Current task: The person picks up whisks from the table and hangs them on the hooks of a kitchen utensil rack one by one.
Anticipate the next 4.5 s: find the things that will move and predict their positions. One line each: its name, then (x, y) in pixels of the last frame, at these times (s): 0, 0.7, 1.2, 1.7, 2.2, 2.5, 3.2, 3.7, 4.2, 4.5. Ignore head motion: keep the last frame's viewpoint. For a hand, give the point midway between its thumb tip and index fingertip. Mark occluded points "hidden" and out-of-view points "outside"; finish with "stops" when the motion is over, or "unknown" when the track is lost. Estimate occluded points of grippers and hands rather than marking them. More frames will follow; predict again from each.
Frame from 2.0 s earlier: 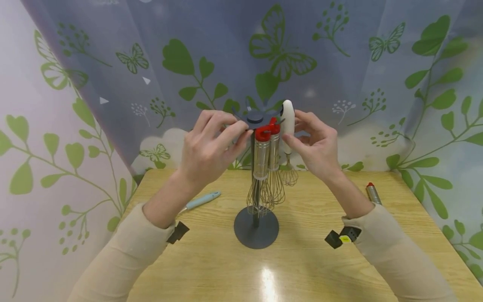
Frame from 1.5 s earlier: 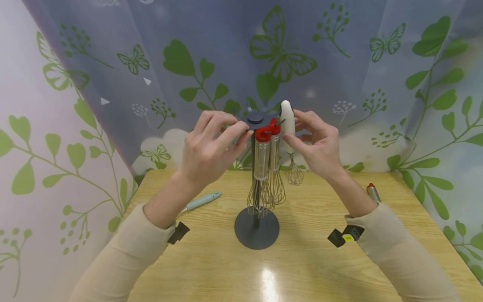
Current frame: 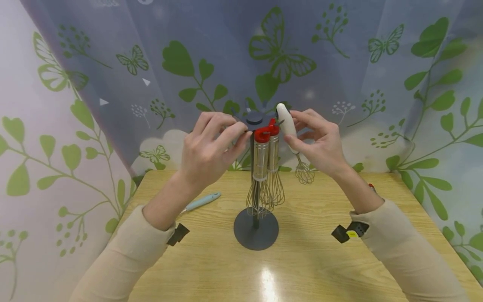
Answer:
white-handled whisk: (291, 140) (292, 140) (293, 139) (293, 138) (292, 139) (291, 140) (287, 143) (284, 145) stops
right hand: (285, 128) (285, 128) (286, 127) (286, 127) (282, 130) (282, 131) (281, 133) stops

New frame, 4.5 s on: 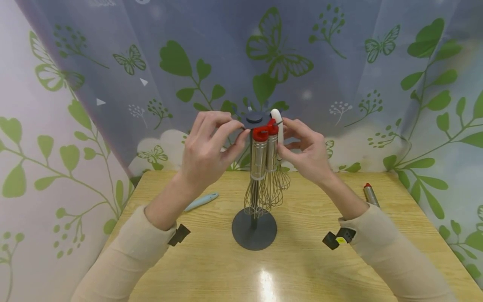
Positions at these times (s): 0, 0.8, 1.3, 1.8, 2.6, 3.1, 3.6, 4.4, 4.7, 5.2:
white-handled whisk: (281, 146) (281, 149) (282, 151) (282, 151) (282, 151) (282, 151) (282, 151) (283, 152) (283, 153) (283, 157)
right hand: (276, 134) (278, 137) (286, 127) (284, 117) (280, 116) (280, 115) (280, 114) (283, 114) stops

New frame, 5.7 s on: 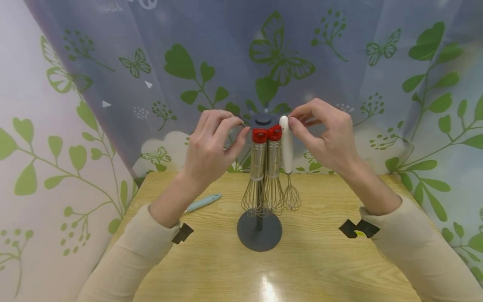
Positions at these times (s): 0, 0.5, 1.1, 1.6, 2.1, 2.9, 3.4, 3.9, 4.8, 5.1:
white-handled whisk: (288, 160) (290, 164) (290, 168) (289, 172) (287, 174) (288, 175) (287, 175) (287, 175) (281, 176) (282, 177)
right hand: (289, 122) (293, 125) (294, 128) (293, 131) (290, 133) (291, 134) (291, 134) (289, 132) stops

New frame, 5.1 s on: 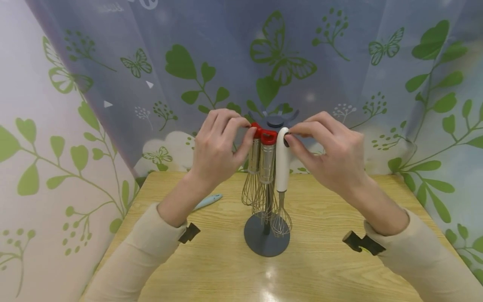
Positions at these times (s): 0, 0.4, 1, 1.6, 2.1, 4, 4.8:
right hand: (287, 134) (296, 139) (311, 151) (330, 159) (344, 160) (368, 176) (375, 184)

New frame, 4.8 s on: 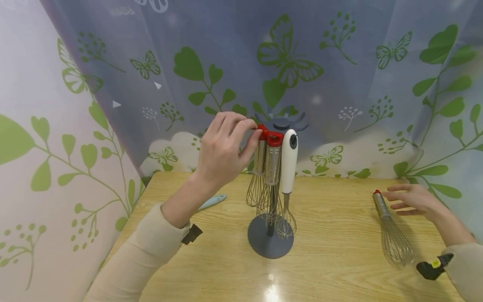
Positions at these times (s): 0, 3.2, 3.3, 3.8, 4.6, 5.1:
steel whisk with red cap: (389, 226) (385, 222) (385, 221) (385, 217) (380, 211) (375, 204)
right hand: (380, 188) (374, 200) unknown

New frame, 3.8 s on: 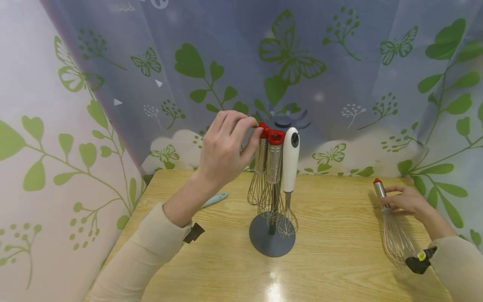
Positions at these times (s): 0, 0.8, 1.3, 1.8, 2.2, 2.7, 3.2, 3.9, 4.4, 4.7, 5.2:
steel whisk with red cap: (389, 217) (383, 211) (378, 206) (373, 202) (368, 200) (363, 199) (360, 197) (355, 192) (351, 190) (349, 188) (346, 186)
right hand: (377, 193) (372, 185) (365, 180) (361, 177) (358, 176) (353, 175) (351, 173) (348, 168) (344, 166) (342, 165) (339, 163)

